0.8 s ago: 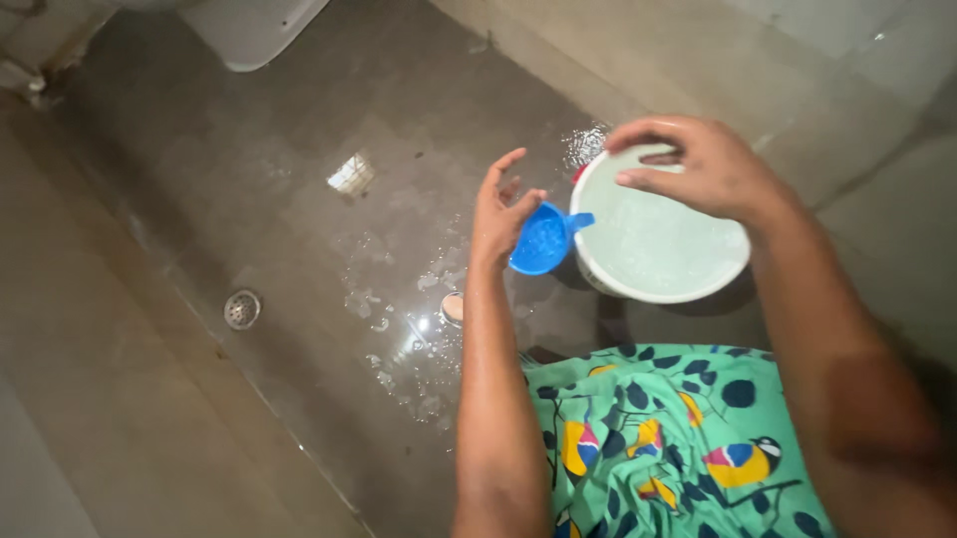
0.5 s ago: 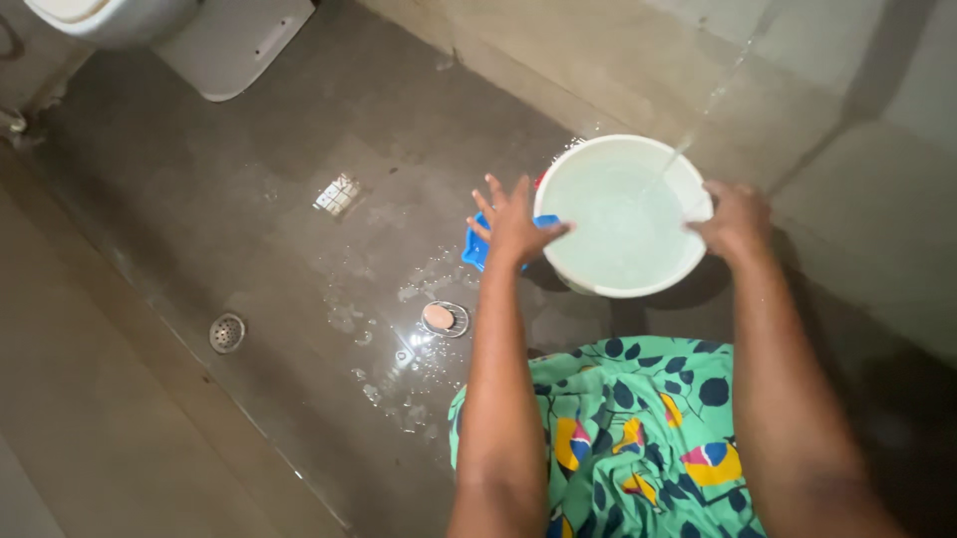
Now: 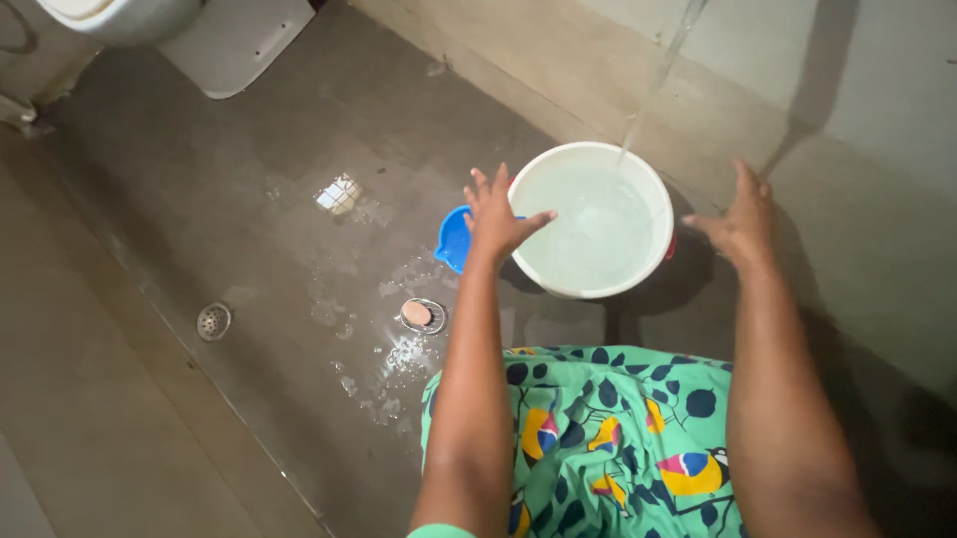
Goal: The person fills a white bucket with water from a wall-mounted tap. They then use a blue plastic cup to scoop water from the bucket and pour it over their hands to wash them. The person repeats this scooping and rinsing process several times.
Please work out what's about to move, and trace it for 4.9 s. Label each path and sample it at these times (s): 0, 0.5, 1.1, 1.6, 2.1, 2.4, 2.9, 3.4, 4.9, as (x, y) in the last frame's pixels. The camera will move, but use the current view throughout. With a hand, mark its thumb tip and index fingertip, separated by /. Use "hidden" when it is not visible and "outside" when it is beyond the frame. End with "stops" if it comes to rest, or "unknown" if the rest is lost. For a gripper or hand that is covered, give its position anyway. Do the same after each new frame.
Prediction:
left hand: (546, 211)/(504, 162) (566, 214)/(510, 166) (566, 207)/(535, 151) (580, 232)/(526, 177) (922, 360)/(955, 279) outside outside outside outside/(373, 513)
right hand: (699, 181)/(733, 157) (714, 210)/(762, 172) (725, 218)/(761, 173) (734, 208)/(781, 165) outside outside outside outside outside/(427, 517)

